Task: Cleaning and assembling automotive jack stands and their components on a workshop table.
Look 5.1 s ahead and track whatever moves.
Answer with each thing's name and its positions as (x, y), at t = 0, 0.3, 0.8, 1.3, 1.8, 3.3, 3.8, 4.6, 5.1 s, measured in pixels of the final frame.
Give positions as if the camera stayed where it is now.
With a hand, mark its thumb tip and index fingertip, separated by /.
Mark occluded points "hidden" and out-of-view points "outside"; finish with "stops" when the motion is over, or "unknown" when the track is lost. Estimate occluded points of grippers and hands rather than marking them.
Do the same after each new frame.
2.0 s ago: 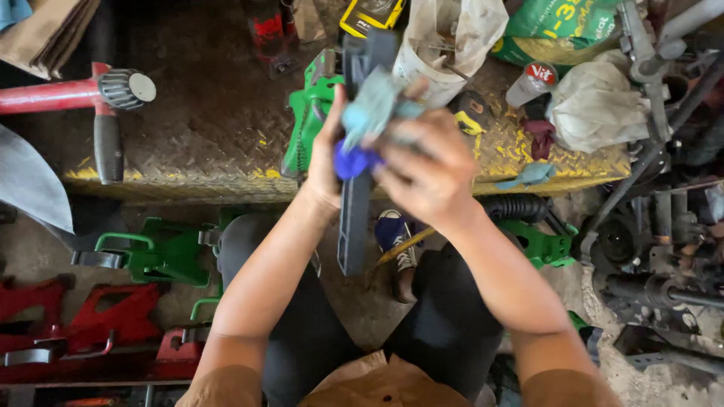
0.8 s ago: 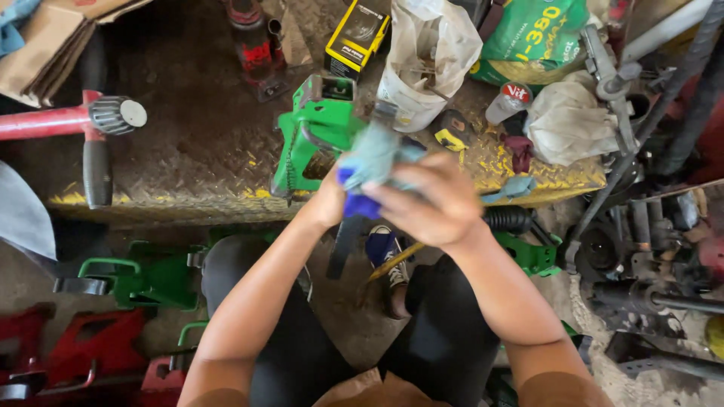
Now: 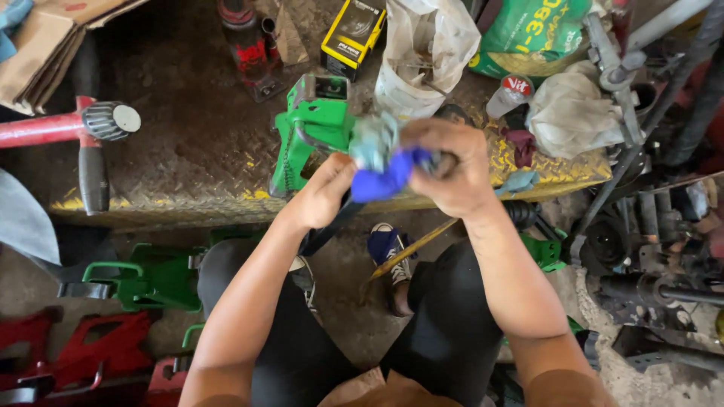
dark gray toothed jack stand ratchet bar: (368, 198) (367, 199) (337, 189) (361, 170) (347, 165) (340, 174) (345, 187) (257, 135) (230, 132)
bunched pale teal and blue rag: (382, 161) (379, 150) (390, 111) (405, 108) (468, 102) (351, 148) (329, 131) (317, 227) (324, 241)
left hand: (363, 156)/(362, 181) (360, 167)/(366, 181) (353, 158)/(348, 196) (336, 136)/(380, 168) (314, 131)/(368, 164) (302, 125)/(347, 116) (312, 124)/(353, 131) (209, 111)/(273, 131) (161, 107)/(219, 114)
right hand: (404, 170)/(400, 150) (401, 171)/(390, 147) (390, 131)/(378, 113) (403, 116)/(401, 107) (462, 103)/(483, 87) (368, 177)/(350, 116) (352, 171)/(343, 143) (345, 260)/(324, 230) (338, 256)/(317, 241)

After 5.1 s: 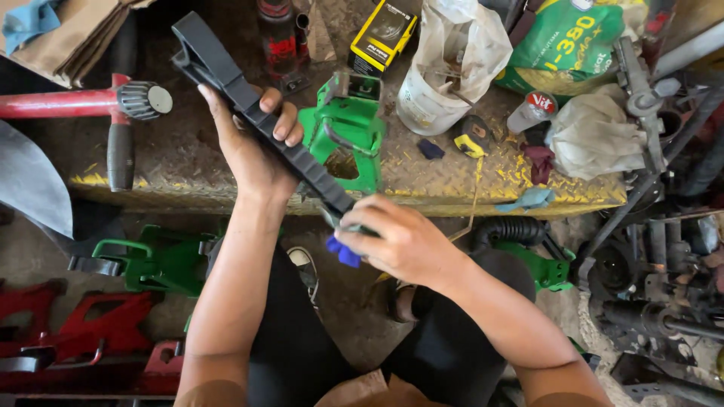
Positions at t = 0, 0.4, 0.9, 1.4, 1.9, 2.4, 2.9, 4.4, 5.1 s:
dark gray toothed jack stand ratchet bar: (262, 122) (254, 123) (281, 128) (293, 131) (362, 160) (375, 143) (369, 140) (387, 172) (376, 196)
bunched pale teal and blue rag: (345, 237) (355, 208) (382, 202) (357, 188) (372, 168) (390, 155) (384, 155) (429, 179) (429, 154)
left hand: (199, 92)/(253, 104) (183, 104)/(241, 84) (221, 122)/(285, 111) (232, 112)/(310, 116) (305, 149)/(348, 119) (355, 160)/(372, 110) (343, 150)/(365, 104) (403, 180)/(383, 116) (354, 158)/(358, 184)
right hand: (357, 253)/(339, 237) (367, 228)/(355, 198) (373, 208)/(366, 184) (385, 223)/(348, 200) (386, 194)/(368, 171) (385, 170)/(384, 158) (386, 167)/(384, 155) (408, 157)/(409, 153) (450, 141)/(429, 115)

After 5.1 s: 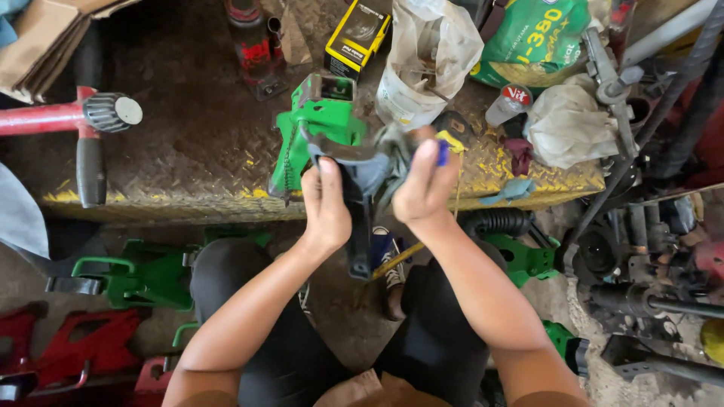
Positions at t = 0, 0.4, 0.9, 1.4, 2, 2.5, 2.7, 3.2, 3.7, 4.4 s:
dark gray toothed jack stand ratchet bar: (359, 198) (363, 200) (331, 200) (356, 227) (270, 184) (333, 178) (307, 171) (338, 186) (350, 189) (315, 169)
bunched pale teal and blue rag: (407, 155) (404, 150) (353, 183) (364, 152) (309, 309) (334, 192) (337, 230) (355, 177) (364, 199) (329, 211)
left hand: (334, 161)/(340, 187) (334, 156)/(361, 161) (274, 128)/(328, 126) (333, 131)/(379, 145) (198, 104)/(265, 100) (275, 147)/(345, 134) (233, 144)/(310, 121) (285, 171)/(320, 133) (324, 176)/(333, 138) (246, 144)/(277, 98)
right hand: (426, 141)/(406, 117) (401, 129)/(410, 115) (337, 196)/(359, 143) (368, 166)/(368, 122) (333, 309)/(301, 318) (345, 200)/(336, 178) (342, 244)/(337, 220) (369, 180)/(374, 161) (369, 179)/(359, 156) (343, 225)/(330, 209)

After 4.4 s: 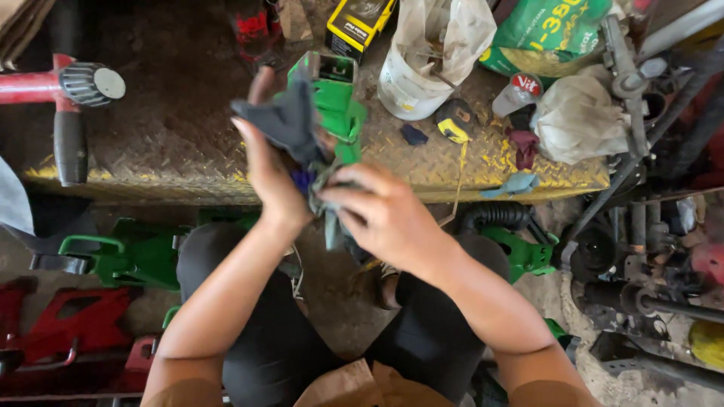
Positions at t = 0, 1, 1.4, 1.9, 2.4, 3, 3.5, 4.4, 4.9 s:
dark gray toothed jack stand ratchet bar: (308, 153) (237, 132) (241, 147) (220, 136) (276, 161) (352, 191) (345, 215) (369, 254) (354, 226)
bunched pale teal and blue rag: (321, 198) (342, 231) (334, 184) (318, 198) (405, 151) (379, 176) (361, 179) (424, 159) (356, 161)
left hand: (232, 122)/(267, 73) (117, 97)/(167, 57) (142, 132)/(203, 98) (109, 131)/(176, 92) (213, 161)/(282, 121) (369, 204)/(349, 130) (336, 156)/(362, 121) (379, 160)/(415, 201) (316, 132)/(373, 141)
right hand: (337, 213)/(323, 197) (357, 230)/(338, 216) (344, 213)/(327, 194) (335, 221)/(308, 214) (419, 152)/(430, 122) (386, 188)/(374, 162) (378, 173)/(379, 141) (462, 131)/(485, 125) (376, 210)/(352, 182)

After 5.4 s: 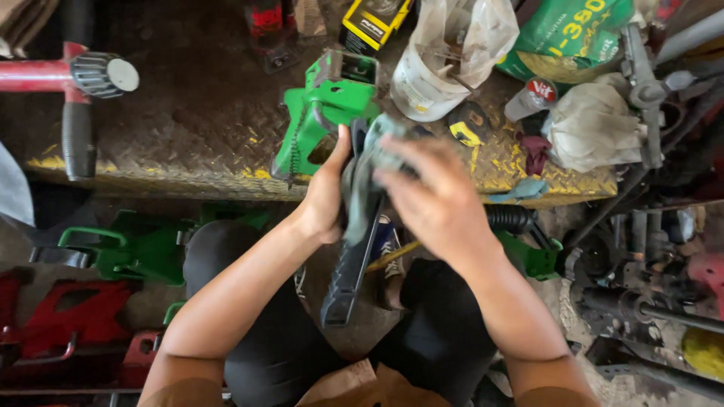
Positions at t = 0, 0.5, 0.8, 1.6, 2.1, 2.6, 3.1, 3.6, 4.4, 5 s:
dark gray toothed jack stand ratchet bar: (356, 220) (361, 207) (359, 201) (365, 206) (354, 200) (348, 209) (354, 211) (338, 188) (314, 168) (310, 157)
bunched pale teal and blue rag: (373, 170) (354, 173) (359, 181) (375, 152) (349, 238) (348, 198) (357, 172) (306, 281) (305, 278) (344, 254)
left hand: (340, 128)/(395, 150) (318, 128)/(371, 136) (322, 129)/(374, 138) (325, 129)/(376, 135) (313, 118)/(378, 128) (312, 114)/(377, 138) (328, 120)/(370, 145) (299, 104)/(372, 124) (252, 88)/(330, 121) (271, 117)/(327, 164)
right hand: (385, 201)/(370, 184) (346, 214)/(356, 187) (356, 214)/(351, 183) (375, 184)/(371, 165) (365, 273)/(356, 261) (363, 251)/(356, 232) (378, 190)/(368, 175) (341, 307)/(324, 302) (336, 312)/(323, 307) (358, 303)/(375, 255)

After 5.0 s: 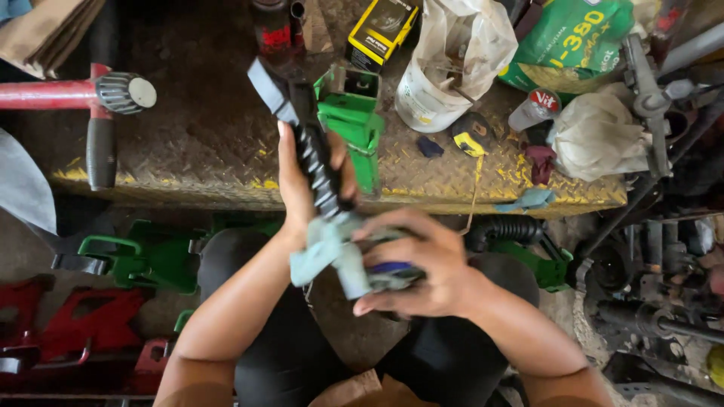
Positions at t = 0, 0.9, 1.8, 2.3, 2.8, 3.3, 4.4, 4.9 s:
dark gray toothed jack stand ratchet bar: (313, 164) (326, 145) (362, 188) (378, 209) (376, 208) (372, 191) (338, 161) (373, 193)
bunched pale teal and blue rag: (345, 256) (355, 236) (369, 177) (390, 165) (414, 142) (380, 146) (337, 232) (404, 200)
left hand: (276, 126)/(329, 171) (303, 128)/(272, 91) (342, 145)/(338, 95) (385, 176)/(367, 113) (373, 169)/(370, 113) (369, 163)/(353, 111) (307, 128)/(318, 78) (357, 157)/(369, 103)
right hand: (358, 304)/(374, 256) (356, 249)/(367, 179) (379, 210)/(367, 177) (397, 179)/(407, 141) (430, 165)/(423, 146) (389, 171)/(394, 164) (348, 289)/(330, 272) (403, 181)/(411, 168)

